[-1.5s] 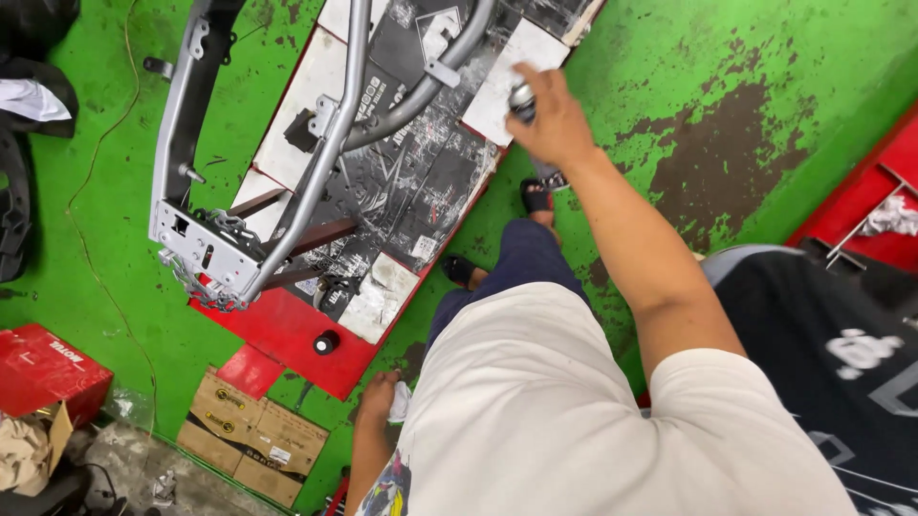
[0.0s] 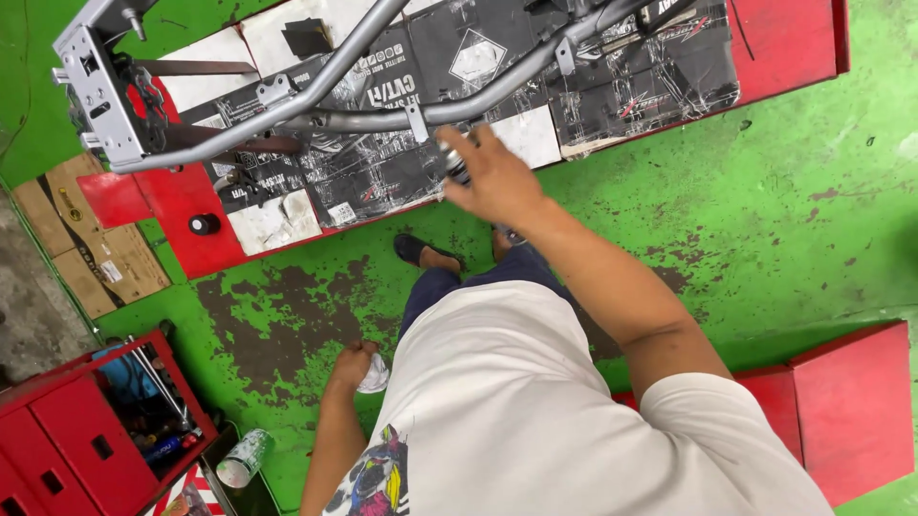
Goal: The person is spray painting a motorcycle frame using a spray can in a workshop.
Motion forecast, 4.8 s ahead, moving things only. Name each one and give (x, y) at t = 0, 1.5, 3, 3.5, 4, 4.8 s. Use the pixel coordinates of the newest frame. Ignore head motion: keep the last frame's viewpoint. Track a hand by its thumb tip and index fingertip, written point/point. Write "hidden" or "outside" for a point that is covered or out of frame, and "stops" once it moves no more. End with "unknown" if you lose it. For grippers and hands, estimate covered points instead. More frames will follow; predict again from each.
black spray paint can: (475, 182) (678, 100) (590, 173) (637, 139) (690, 102) (644, 83)
right hand: (446, 185)/(439, 133) (678, 55)/(717, 40) (569, 155)/(596, 115) unknown

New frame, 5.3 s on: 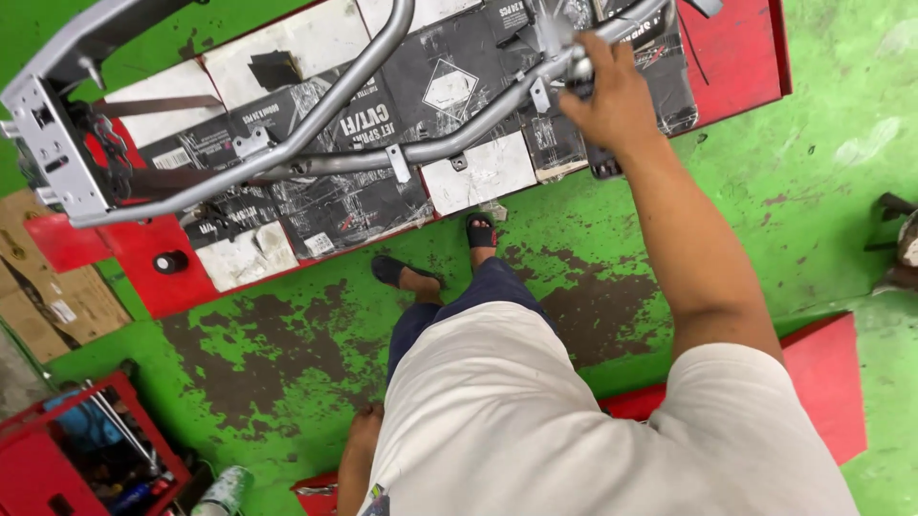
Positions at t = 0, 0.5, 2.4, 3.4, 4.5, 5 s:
black spray paint can: (592, 115) (592, 50) (590, 6) (566, 34) hidden (704, 74)
crumpled white cloth: hidden (383, 436) (371, 425) hidden (356, 374) hidden
left hand: (378, 405)/(384, 413) (380, 406)/(385, 412) (368, 394)/(372, 398) (370, 391)/(372, 401) (362, 347)/(358, 350) (363, 354)/(359, 359)
right hand: (564, 90)/(577, 38) (565, 25)/outside outside (541, 15)/outside unknown

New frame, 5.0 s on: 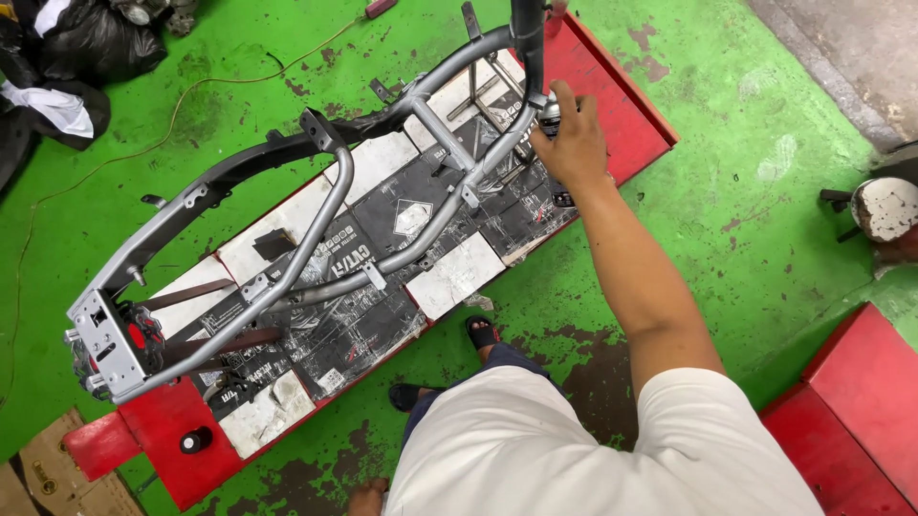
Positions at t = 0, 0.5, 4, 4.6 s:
black spray paint can: (555, 143) (598, 31) (569, 142) (578, 179)
left hand: (387, 475)/(385, 484) (395, 488)/(397, 464) (377, 487)/(378, 495) (379, 485)/(382, 494)
right hand: (538, 126)/(552, 85) outside (553, 124)/(566, 96) (569, 156)/(587, 120)

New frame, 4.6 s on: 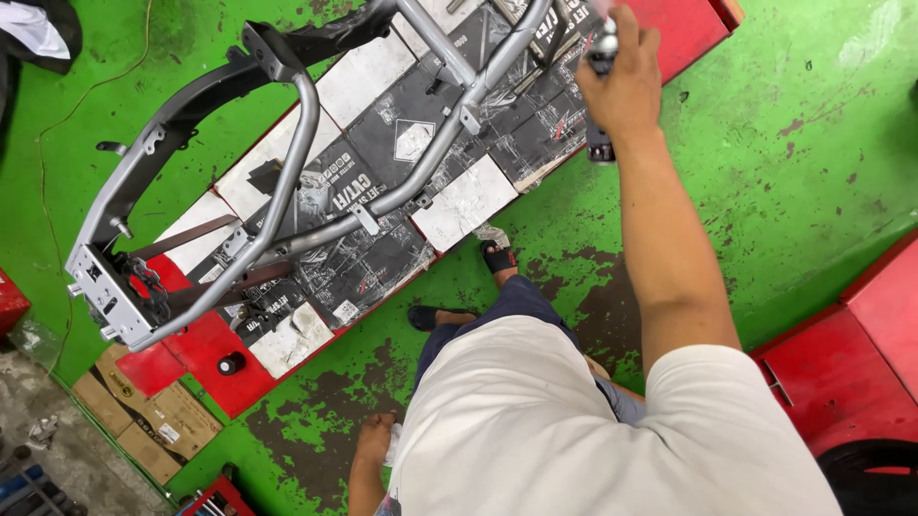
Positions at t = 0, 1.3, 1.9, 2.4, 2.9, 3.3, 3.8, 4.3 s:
black spray paint can: (601, 95) (492, 239) (554, 167) (441, 281) (454, 260) (368, 325) (372, 323) (326, 348)
crumpled white cloth: (393, 444) (401, 450) (401, 460) (406, 457) (395, 488) outside outside outside
left hand: (393, 414)/(398, 420) (405, 420)/(404, 426) (402, 428)/(402, 436) (402, 424)/(405, 432) (389, 457)/(392, 462) (340, 489)/(345, 493) (320, 511)/(323, 511) (317, 512)/(321, 512)
right hand: (591, 62)/(618, 10) (474, 247)/(471, 208) (538, 149)/(567, 113) (433, 289)/(423, 262) (440, 257)/(443, 228) (359, 316)/(350, 297) (361, 304)/(365, 287) (315, 333)/(306, 321)

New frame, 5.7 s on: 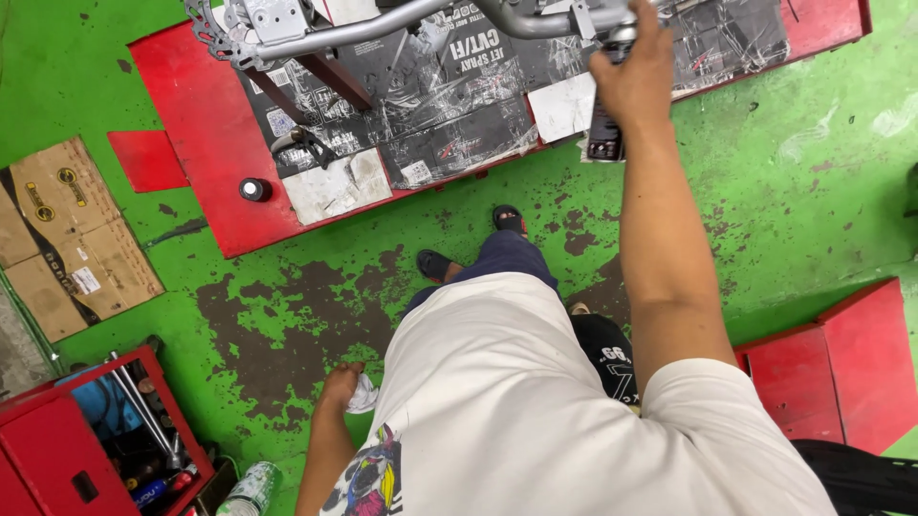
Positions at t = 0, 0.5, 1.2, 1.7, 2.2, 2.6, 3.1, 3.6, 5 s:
black spray paint can: (610, 93) (594, 98) (593, 91) (635, 50) outside outside hidden hidden (440, 126)
crumpled white cloth: (361, 394) (405, 377) (444, 379) (462, 389) (459, 381) (460, 386) (458, 383) (461, 388) (375, 434)
left hand: (361, 362)/(354, 367) (405, 344)/(398, 351) (442, 345)/(438, 355) (460, 357)/(443, 363) (459, 347)/(449, 357) (460, 352)/(445, 360) (455, 349)/(435, 356) (457, 356)/(440, 365) (366, 418)/(370, 414)
right hand: (602, 61)/(632, 3) (572, 77)/(587, 19) (562, 82)/(577, 22) (605, 35)/outside outside outside unknown

